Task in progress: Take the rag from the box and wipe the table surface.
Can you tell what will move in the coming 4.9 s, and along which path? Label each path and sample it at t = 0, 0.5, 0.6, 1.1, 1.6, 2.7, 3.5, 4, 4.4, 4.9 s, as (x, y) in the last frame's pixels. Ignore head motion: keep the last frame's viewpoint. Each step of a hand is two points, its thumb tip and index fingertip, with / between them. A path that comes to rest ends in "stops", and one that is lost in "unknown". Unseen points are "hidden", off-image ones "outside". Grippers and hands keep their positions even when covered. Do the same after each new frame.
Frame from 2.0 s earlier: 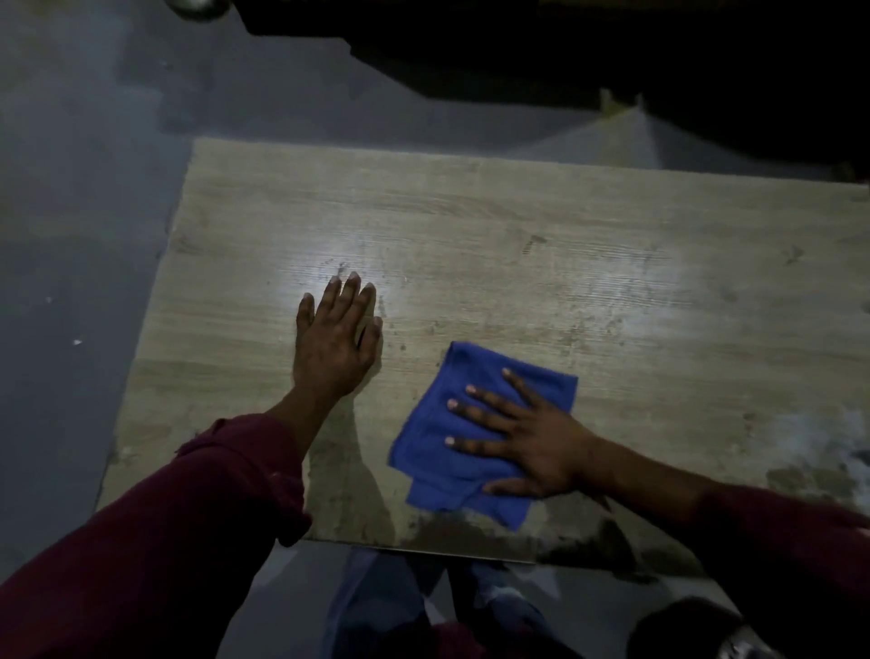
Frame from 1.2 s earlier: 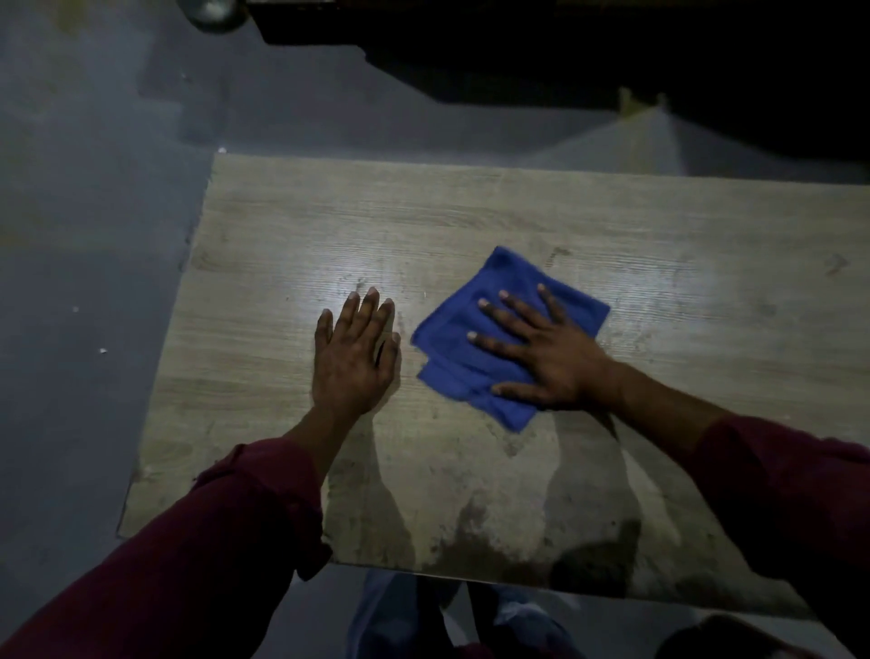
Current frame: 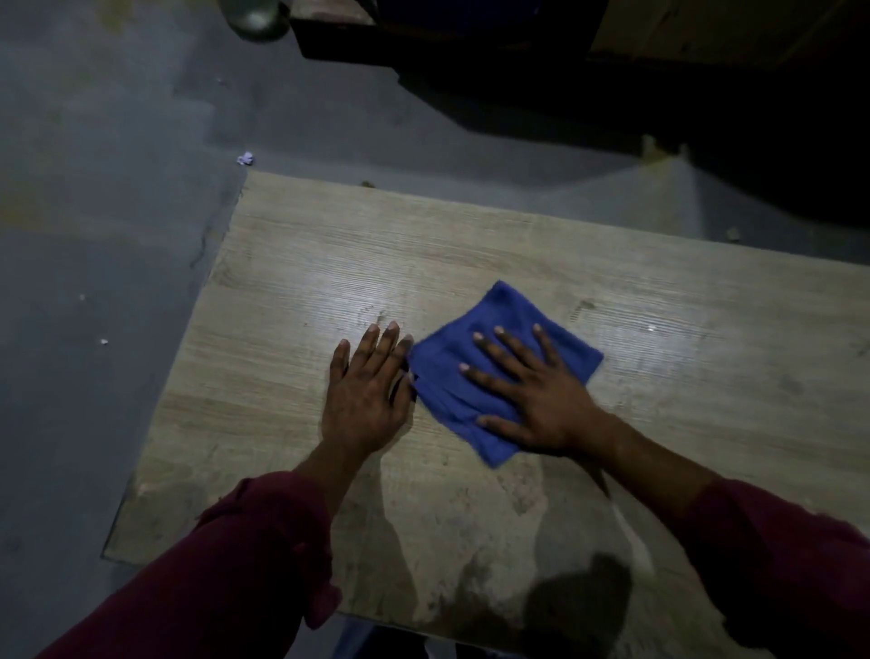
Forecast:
blue cloth rag: (500, 370) (511, 302) (503, 319) (527, 248) (528, 254) (399, 254) (409, 278) (376, 258) (493, 327) (374, 343)
left hand: (403, 375)/(400, 337) (406, 374)/(402, 336) (405, 373)/(402, 337) (407, 373)/(403, 335) (408, 376)/(403, 336) (293, 282)/(288, 249) (292, 281)/(288, 249) (271, 280)/(269, 245) stops
right hand: (484, 416)/(473, 361) (473, 332)/(489, 279) (483, 360)/(477, 306) (479, 241)/(517, 214) (472, 246)/(526, 220) (348, 276)/(359, 230) (363, 300)/(376, 253) (321, 266)/(347, 224) (446, 304)/(491, 276) (326, 364)/(340, 316)

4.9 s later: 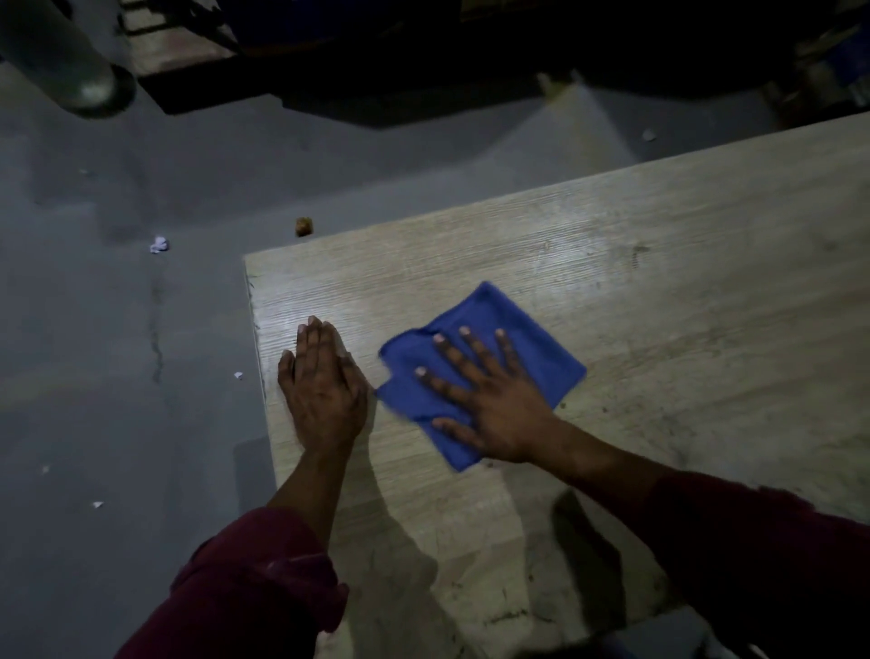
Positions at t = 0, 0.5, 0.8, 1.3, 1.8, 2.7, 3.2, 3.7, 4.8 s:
blue cloth rag: (478, 375) (509, 369) (468, 414) (604, 421) (578, 496) (586, 546) (641, 570) (575, 603) (465, 528)
left hand: (333, 360)/(320, 328) (333, 396)/(315, 366) (336, 485)/(305, 452) (327, 526)/(300, 493) (321, 529)/(300, 496) (322, 530)/(301, 495) (322, 530)/(300, 497) (298, 539)/(290, 523) (280, 534)/(296, 525)
right hand: (441, 417)/(430, 364) (448, 374)/(473, 327) (420, 455)/(418, 398) (542, 418)/(567, 371) (520, 521)/(527, 458) (517, 540)/(548, 488) (575, 571)/(597, 512) (524, 636)/(519, 574) (425, 576)/(406, 515)

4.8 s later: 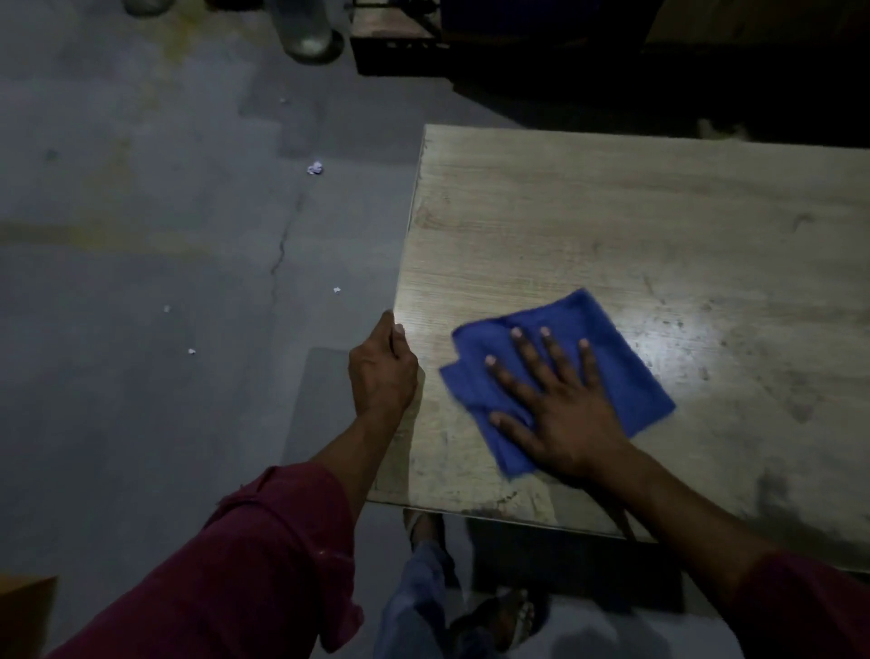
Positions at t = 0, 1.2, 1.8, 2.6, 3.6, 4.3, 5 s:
blue cloth rag: (555, 382) (537, 316) (548, 263) (570, 222) (538, 167) (515, 141) (539, 161)
left hand: (390, 326)/(401, 331) (394, 316)/(397, 304) (415, 247)/(406, 262) (418, 200)/(408, 223) (417, 174)/(421, 238) (405, 188)/(412, 236) (423, 226)/(429, 239)
right hand: (501, 412)/(501, 355) (475, 340)/(493, 286) (486, 284)/(505, 232) (509, 242)/(526, 195) (482, 177)/(504, 138) (465, 154)/(480, 115) (484, 171)/(510, 134)

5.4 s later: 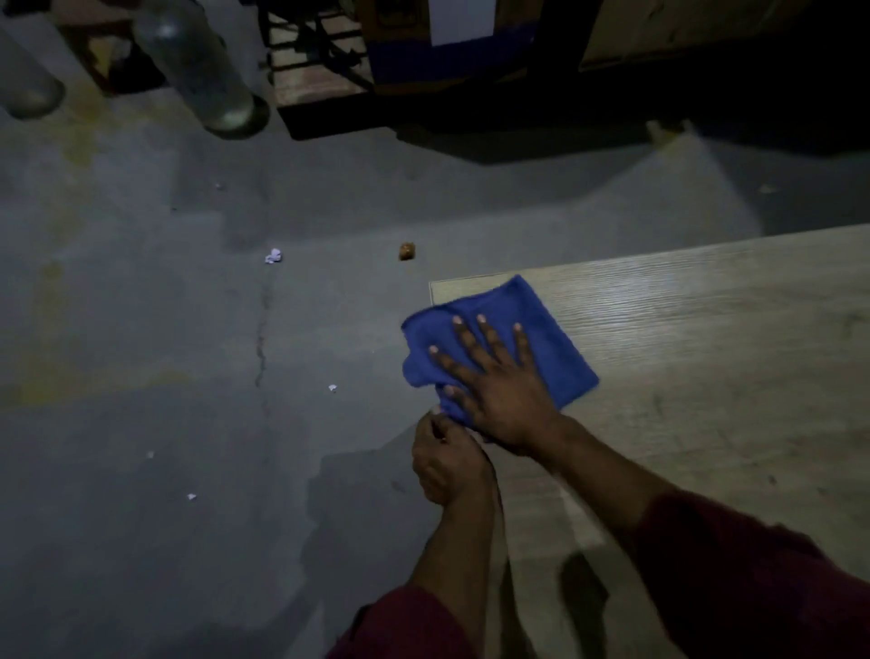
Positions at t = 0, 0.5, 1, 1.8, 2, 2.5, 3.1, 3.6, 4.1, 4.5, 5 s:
blue cloth rag: (496, 353) (502, 396) (634, 454) (596, 501) (678, 534) (518, 540) (575, 566) (605, 597) (569, 646) outside outside
left hand: (432, 415)/(440, 413) (463, 518)/(459, 495) (465, 562)/(460, 536) (469, 609)/(468, 582) (475, 611)/(471, 583) outside/(475, 641) outside/(469, 648) outside outside outside outside
right hand: (449, 388)/(444, 342) (447, 417)/(455, 367) (562, 450)/(595, 401) (535, 534)/(540, 468) (594, 509)/(642, 467) (451, 591)/(446, 528) (502, 556)/(535, 500) (553, 645)/(542, 572) outside/(513, 597) outside/(620, 645) outside

